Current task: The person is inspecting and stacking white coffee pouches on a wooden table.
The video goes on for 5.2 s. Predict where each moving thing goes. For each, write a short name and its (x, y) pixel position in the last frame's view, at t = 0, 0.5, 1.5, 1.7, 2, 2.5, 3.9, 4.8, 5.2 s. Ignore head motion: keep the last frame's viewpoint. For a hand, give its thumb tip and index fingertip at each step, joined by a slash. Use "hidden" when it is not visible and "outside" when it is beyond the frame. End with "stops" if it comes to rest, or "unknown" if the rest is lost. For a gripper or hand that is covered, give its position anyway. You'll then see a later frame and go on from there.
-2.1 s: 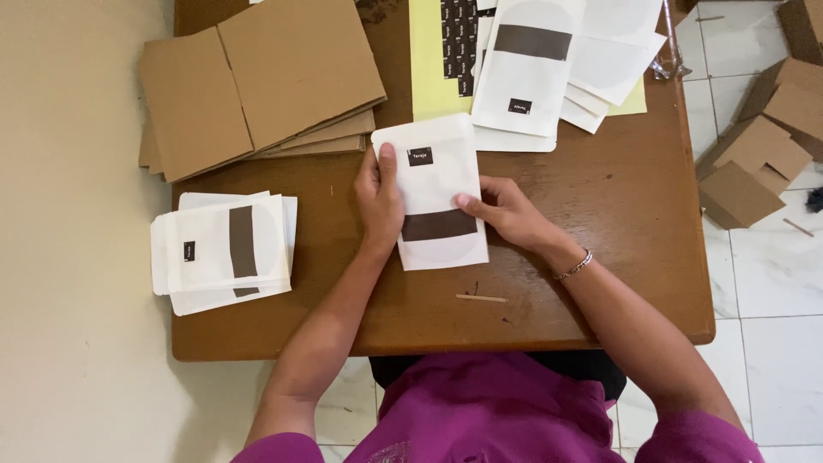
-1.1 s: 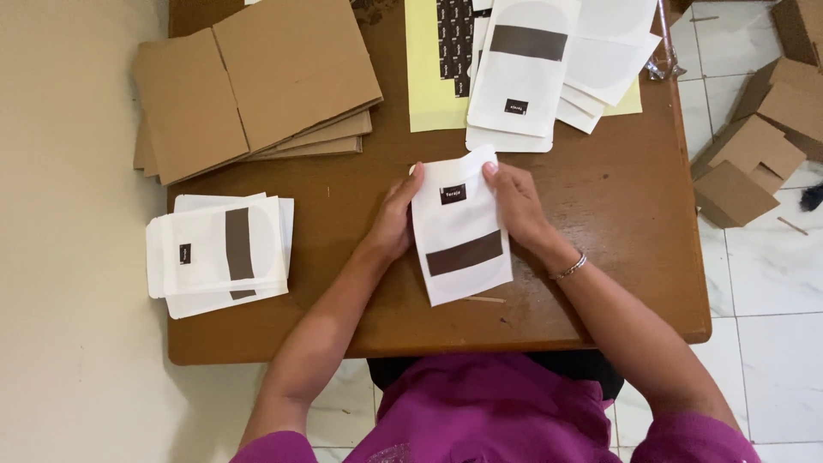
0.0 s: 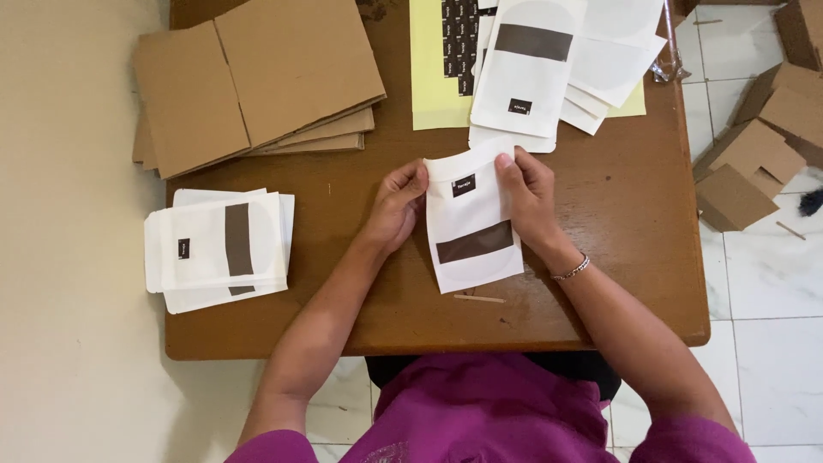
white coffee pouch with window and black label: (472, 219) (473, 209) (447, 204) (434, 192) (464, 163) (461, 119) (455, 108) (429, 140) (469, 106)
left hand: (421, 171)/(427, 177) (419, 158)/(440, 156) (411, 154)/(424, 160) (390, 150)/(406, 160) (446, 162)/(442, 183) (463, 196)/(455, 197) (449, 175)/(445, 187) (407, 147)/(420, 163) (443, 173)/(443, 183)
right hand: (507, 156)/(494, 174) (515, 149)/(500, 165) (501, 152)/(478, 156) (473, 179)/(470, 183) (515, 150)/(506, 166) (511, 153)/(498, 169) (468, 168)/(477, 183) (466, 185)/(464, 186) (465, 170)/(474, 188)

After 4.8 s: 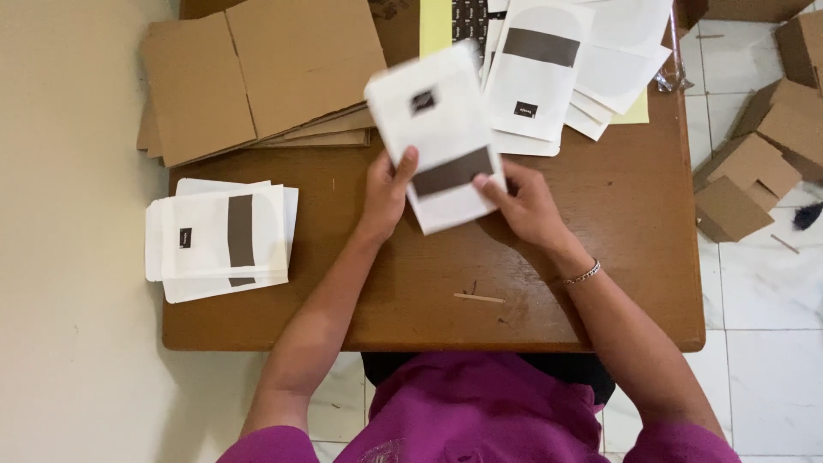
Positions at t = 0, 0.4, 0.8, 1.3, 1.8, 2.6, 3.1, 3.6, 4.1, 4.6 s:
white coffee pouch with window and black label: (438, 136) (479, 105) (479, 103) (480, 109) (476, 111) (471, 158) (461, 225) (427, 179) (454, 120) (226, 201)
left hand: (417, 142)/(429, 158) (451, 170)/(450, 180) (459, 168)/(454, 178) (454, 169)/(447, 176) (454, 180)/(444, 183) (455, 172)/(456, 179) (443, 166)/(441, 198) (380, 127)/(396, 136) (343, 129)/(396, 123) (434, 155)/(444, 153)
right hand: (473, 182)/(471, 184) (474, 167)/(481, 186) (476, 165)/(480, 186) (477, 173)/(496, 196) (478, 173)/(493, 194) (487, 163)/(485, 178) (478, 166)/(482, 189) (457, 213)/(463, 211) (512, 154)/(507, 134) (306, 204)/(309, 154)

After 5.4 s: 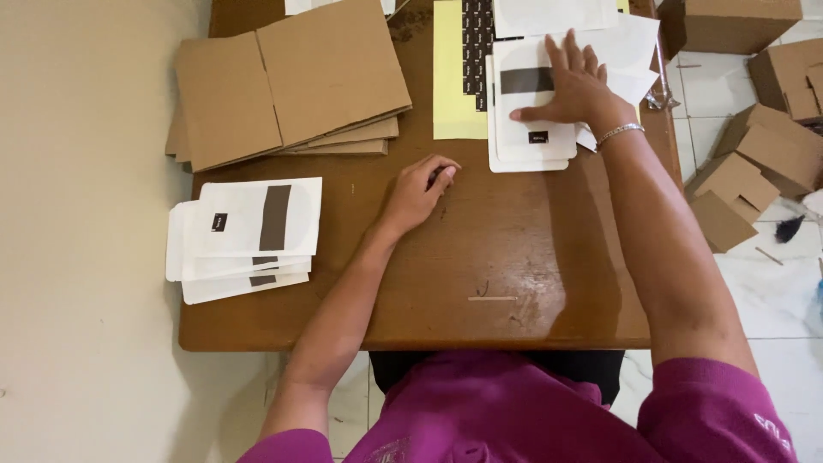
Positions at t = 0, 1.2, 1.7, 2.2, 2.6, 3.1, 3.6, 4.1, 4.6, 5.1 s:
white coffee pouch with window and black label: (534, 99) (482, 195) (476, 203) (476, 205) (484, 211) (493, 220) (492, 221) (497, 221) (494, 224) (487, 225)
left hand: (449, 169)/(458, 172) (465, 168)/(458, 187) (442, 164)/(443, 188) (467, 164)/(457, 193) (478, 176)/(464, 205) (477, 179)/(463, 214) (472, 179)/(456, 213) (476, 181)/(457, 212) (459, 176)/(455, 216) (447, 181)/(442, 217)
right hand: (514, 120)/(550, 35) (501, 154)/(500, 162) (511, 161)/(505, 171) (505, 168)/(505, 174) (504, 172)/(497, 175) (500, 170)/(499, 191) (494, 178)/(505, 197) stops

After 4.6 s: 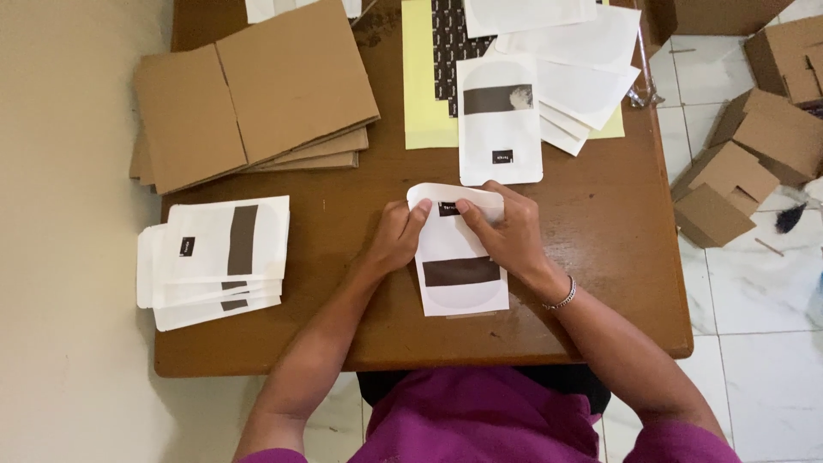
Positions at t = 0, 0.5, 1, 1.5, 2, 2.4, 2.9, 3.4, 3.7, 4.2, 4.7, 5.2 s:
left hand: (426, 196)/(424, 235) (415, 199)/(413, 235) (407, 201)/(408, 230) (410, 204)/(410, 233) (437, 208)/(420, 240) (439, 210)/(419, 241) (438, 212)/(416, 244) (438, 207)/(419, 241) (435, 200)/(423, 237) (419, 202)/(415, 237) (412, 203)/(410, 235) (411, 199)/(408, 229)
right hand: (462, 202)/(473, 216) (465, 201)/(473, 215) (485, 198)/(484, 225) (493, 196)/(487, 225) (484, 191)/(493, 221) (474, 192)/(484, 219) (472, 196)/(488, 220) (464, 199)/(483, 219) (467, 199)/(479, 216) (468, 198)/(480, 217) (479, 193)/(490, 223) (481, 197)/(487, 225)

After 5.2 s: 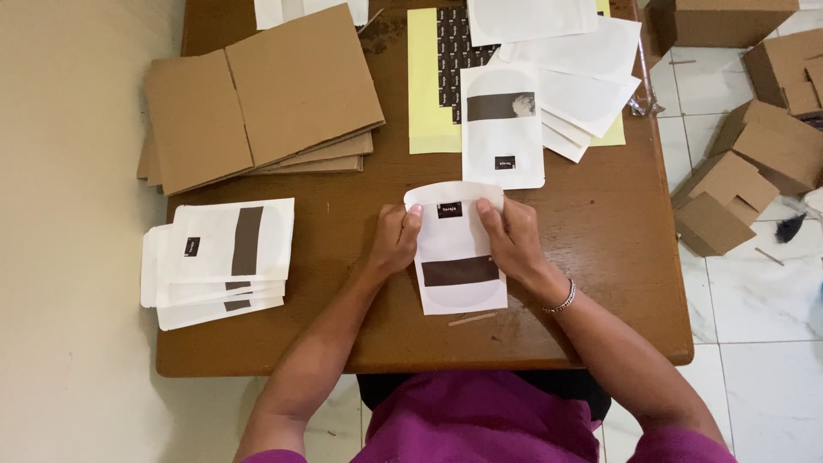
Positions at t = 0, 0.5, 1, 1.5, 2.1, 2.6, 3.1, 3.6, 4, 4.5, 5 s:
left hand: (414, 203)/(410, 233) (414, 209)/(409, 238) (445, 216)/(429, 243) (456, 216)/(451, 230) (461, 217)/(459, 214) (448, 204)/(446, 217) (433, 191)/(433, 217) (436, 193)/(436, 220) (437, 194)/(434, 222) (434, 193)/(435, 221) (409, 188)/(424, 219)
right hand: (483, 202)/(489, 230) (494, 197)/(472, 195) (486, 188)/(473, 191) (484, 190)/(482, 206) (489, 194)/(487, 206) (493, 193)/(488, 207) (483, 190)/(462, 179) (485, 192)/(467, 179) (466, 196)/(460, 199) (469, 194)/(465, 215) (490, 187)/(485, 207)

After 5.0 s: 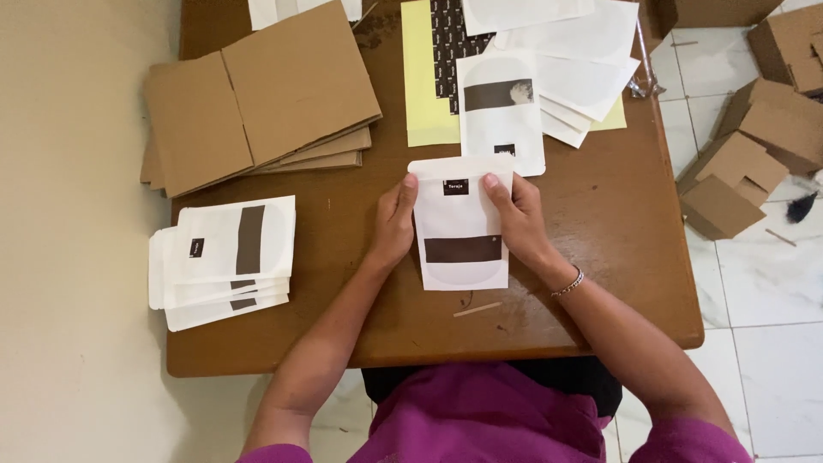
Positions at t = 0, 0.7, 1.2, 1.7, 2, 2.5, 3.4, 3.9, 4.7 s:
white coffee pouch with window and black label: (460, 224) (458, 224) (462, 223) (462, 222) (462, 221) (461, 225) (464, 218) (451, 214) (422, 158)
left hand: (407, 178)/(425, 209) (413, 166)/(431, 174) (416, 172)/(422, 178) (412, 177)/(418, 176) (409, 170)/(419, 167) (412, 174)/(420, 181) (411, 174)/(418, 176) (402, 175)/(418, 186) (388, 157)/(397, 148)
right hand: (489, 175)/(485, 195) (494, 179)/(491, 203) (488, 175)/(487, 200) (492, 171)/(485, 193) (490, 174)/(485, 195) (501, 177)/(488, 191) (514, 168)/(502, 171) (508, 168)/(497, 174) (456, 204)/(460, 213)

